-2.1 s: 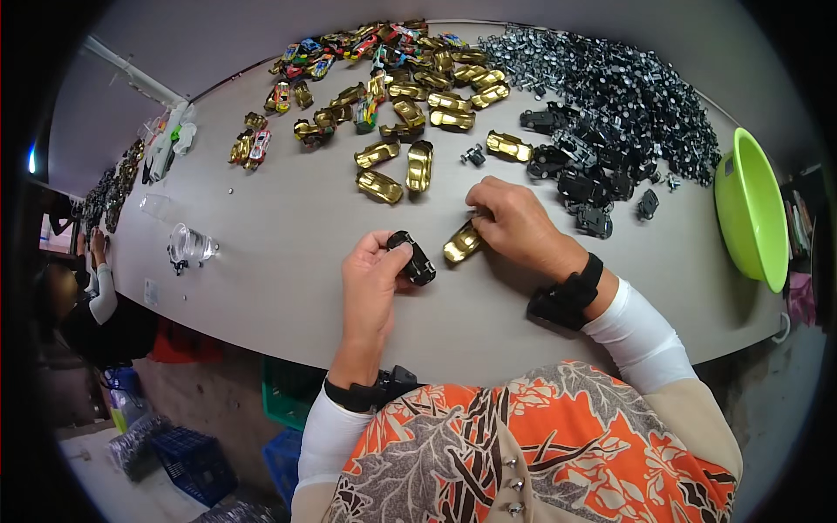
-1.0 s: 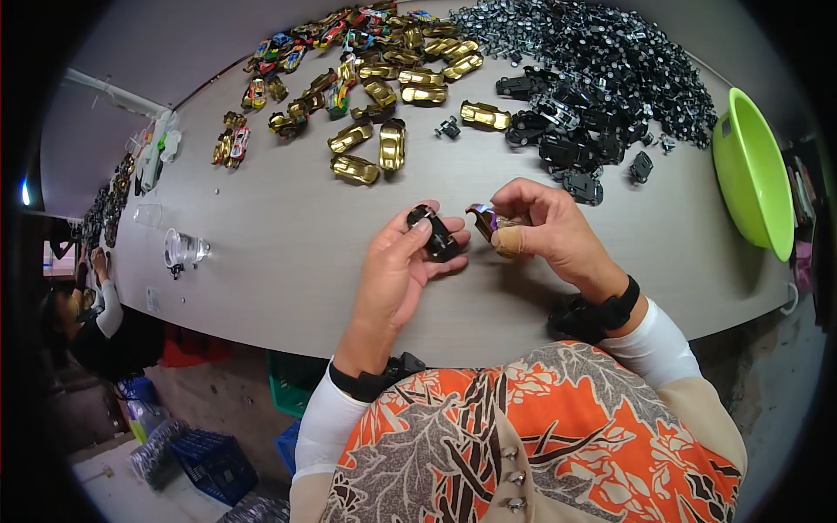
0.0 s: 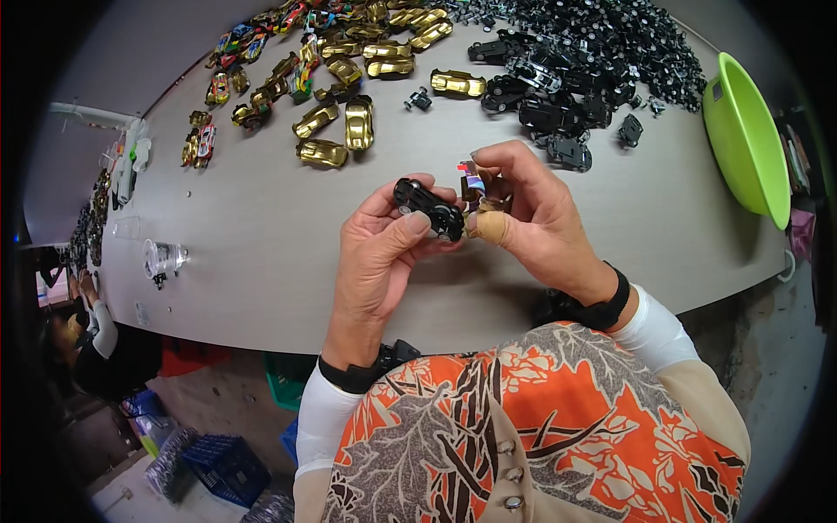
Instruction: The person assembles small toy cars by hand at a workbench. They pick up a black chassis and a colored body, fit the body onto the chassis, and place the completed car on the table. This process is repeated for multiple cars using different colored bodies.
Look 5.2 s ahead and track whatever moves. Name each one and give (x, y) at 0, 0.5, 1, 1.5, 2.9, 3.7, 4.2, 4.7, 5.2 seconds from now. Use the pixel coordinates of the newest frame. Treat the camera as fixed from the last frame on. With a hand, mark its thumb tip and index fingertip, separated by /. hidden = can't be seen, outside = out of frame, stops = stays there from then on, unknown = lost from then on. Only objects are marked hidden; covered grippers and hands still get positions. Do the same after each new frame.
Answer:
black toy car chassis: (429, 209) (441, 211) (448, 210) (457, 223) (450, 248) (436, 256) (444, 265) (391, 325) hidden
purple and gold car body: (476, 194) (457, 206) (461, 209) (470, 218) (448, 241) (443, 252) (439, 259) (389, 319) hidden
left hand: (425, 213)/(427, 178) (454, 230)/(450, 180) (456, 215)/(456, 174) (457, 224)/(468, 188) (472, 260)/(471, 246) (454, 249)/(461, 232) (464, 275)/(463, 260) (403, 334)/(405, 321) (308, 376)/(302, 357)
right hand: (472, 220)/(473, 167) (469, 234)/(459, 188) (472, 231)/(462, 195) (476, 234)/(472, 208) (487, 241)/(474, 235) (491, 229)/(490, 225) (476, 262)/(473, 256) (472, 285)/(453, 269) (571, 166)/(561, 148)

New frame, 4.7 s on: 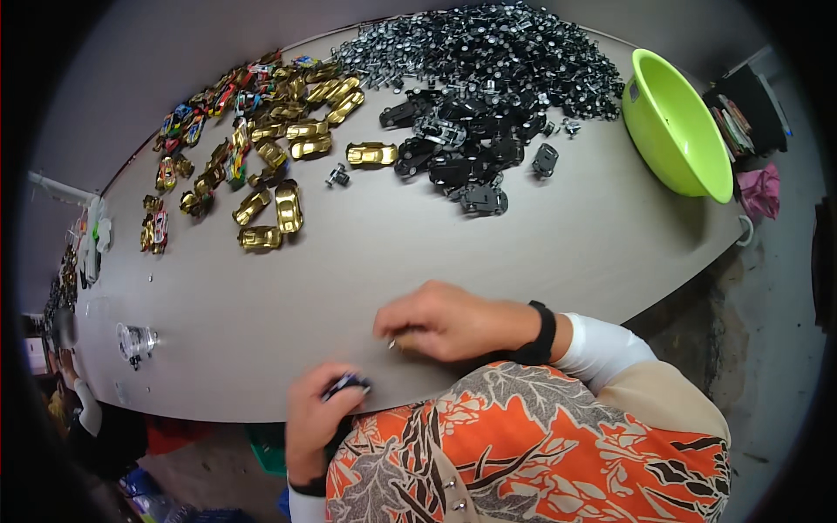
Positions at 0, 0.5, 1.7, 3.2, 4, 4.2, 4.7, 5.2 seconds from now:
black toy car chassis: (481, 200) (477, 203) (310, 287) (344, 282) (349, 286) (359, 290) (364, 293) (370, 303)
green and gold car body: hidden hidden (321, 272) (400, 244) (380, 272) (376, 274) (370, 284) (374, 287)
left hand: (357, 393)/(358, 382) (283, 441)/(275, 424) (307, 299)/(309, 265) (341, 296)/(331, 248) (348, 300)/(337, 249) (357, 305)/(348, 256) (366, 302)/(355, 259) (373, 303)/(366, 265)
right hand: (407, 342)/(387, 330) (486, 212)/(473, 198) (350, 264)/(348, 244) (406, 251)/(391, 203) (387, 287)/(375, 236) (390, 290)/(375, 251) (387, 298)/(362, 270) (385, 307)/(365, 279)

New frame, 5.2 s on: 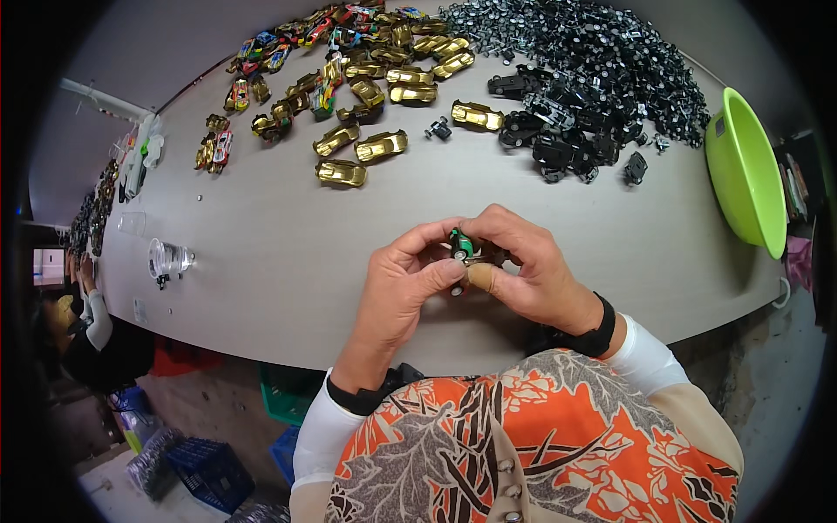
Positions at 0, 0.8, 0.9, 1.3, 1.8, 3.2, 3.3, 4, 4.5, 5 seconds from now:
black toy car chassis: (458, 261) (449, 277) (452, 275) (430, 265) (436, 284) hidden hidden hidden hidden hidden
green and gold car body: (466, 246) (455, 268) (461, 266) (454, 269) (445, 274) hidden hidden hidden hidden hidden
black toy car chassis: (555, 153) (555, 153) (555, 153) (555, 153) (555, 153) (557, 158) (534, 174) (390, 250) (399, 250) (423, 265)
yellow and gold car body: (477, 116) (477, 116) (477, 116) (477, 116) (477, 116) (477, 116) (477, 116) (464, 128) (452, 139) (463, 258)
left hand: (459, 263)/(459, 222) (469, 287)/(465, 267) (471, 284)/(467, 267) (430, 262)/(426, 228) (450, 295)/(449, 273) (317, 323)/(316, 302) (388, 263)/(390, 242) (388, 245)/(394, 234) (395, 242)/(387, 230) (448, 261)/(447, 241)
right hand: (472, 269)/(461, 235) (484, 277)/(477, 276) (482, 274)/(475, 272) (472, 279)/(455, 267) (479, 278)/(473, 269) (567, 159)/(566, 142) (542, 178)/(540, 164) (484, 125)/(475, 120) (471, 143)/(454, 132) (473, 256)/(460, 229)

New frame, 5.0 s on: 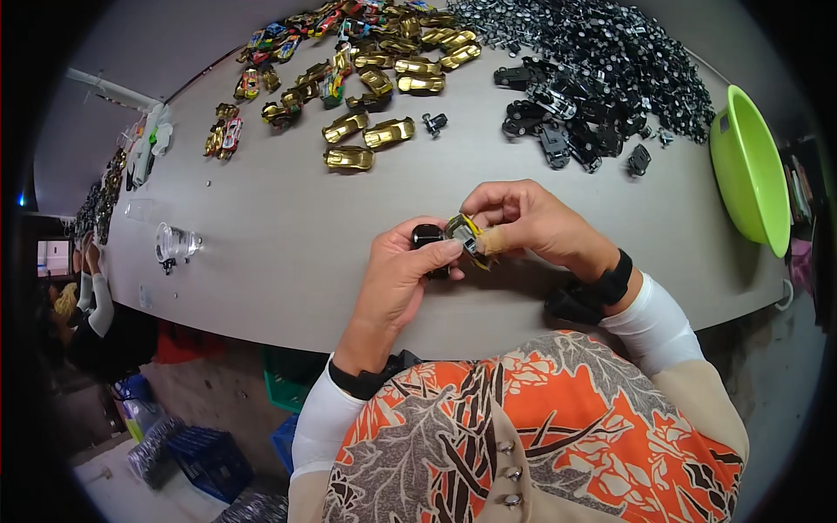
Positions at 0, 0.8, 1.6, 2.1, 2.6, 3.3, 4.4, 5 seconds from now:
black toy car chassis: (429, 248) (438, 262) (446, 240) (459, 243) (465, 247) (477, 256) (465, 270) (454, 249)
yellow and gold car body: (468, 242) (453, 287) (502, 233) (498, 238) (493, 236) (483, 248) (471, 262) (475, 264)
left hand: (453, 244)/(453, 226) (449, 234)/(465, 231) (445, 243)/(438, 201) (454, 251)/(451, 204) (464, 254)/(461, 207) (478, 266)/(478, 224) (481, 282)/(480, 265) (451, 251)/(449, 229)
right hand: (478, 240)/(466, 215) (484, 289)/(468, 279) (506, 237)/(507, 209) (499, 246)/(505, 214) (497, 252)/(496, 221) (490, 266)/(482, 239) (507, 274)/(500, 265) (500, 268)/(491, 257)

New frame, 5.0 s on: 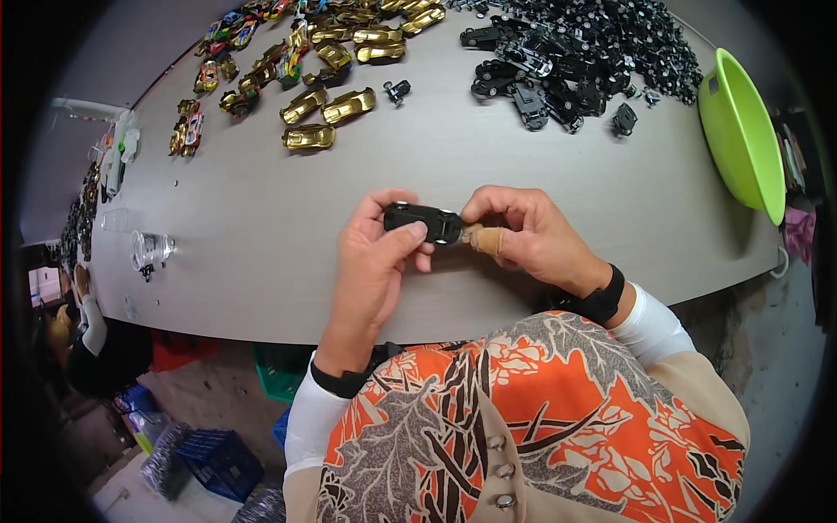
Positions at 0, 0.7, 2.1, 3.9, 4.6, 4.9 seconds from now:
black toy car chassis: (422, 224) (447, 250) hidden hidden hidden hidden
black toy car chassis: (530, 105) (530, 105) (524, 111) (378, 193) (400, 206) (397, 203)
green and gold car body: (349, 106) (349, 106) (349, 106) (443, 214) (439, 197) (456, 183)
left hand: (422, 225)/(419, 202) (453, 258)/(453, 232) (302, 334)/(304, 318) (414, 208)/(411, 182) (426, 203)/(427, 187) (388, 185)/(417, 175)
right hand: (478, 241)/(467, 229) (492, 245)/(490, 242) (539, 138)/(542, 122) (476, 220)/(419, 179) (438, 220)/(441, 178) (459, 196)/(457, 159)

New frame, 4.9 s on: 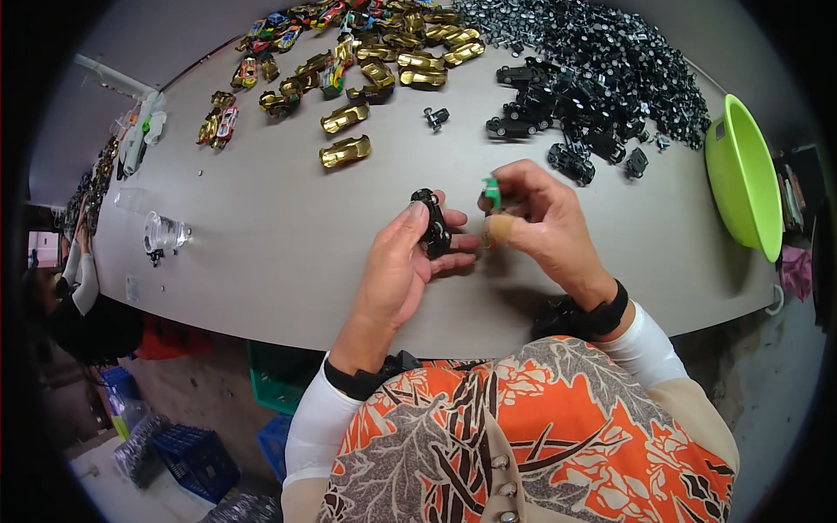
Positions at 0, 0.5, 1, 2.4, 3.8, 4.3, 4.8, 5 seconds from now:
black toy car chassis: (432, 222) (444, 226) (450, 228) (461, 267) (441, 273) (458, 288) (409, 327) (326, 379)
green and gold car body: (490, 209) (489, 217) (485, 221) (461, 252) (443, 249) (457, 278) (406, 318) (324, 371)
left hand: (423, 205)/(447, 200) (441, 230)/(442, 194) (446, 232)/(447, 196) (464, 272)/(467, 238) (449, 265)/(455, 246) (474, 296)/(473, 278) (414, 337)/(413, 313) (335, 385)/(332, 362)
right hand: (488, 222)/(488, 188) (494, 229)/(489, 181) (492, 240)/(487, 195) (509, 237)/(502, 231) (503, 266)/(503, 263) (487, 285)/(486, 282) (472, 300)/(462, 287) (567, 193)/(564, 171)

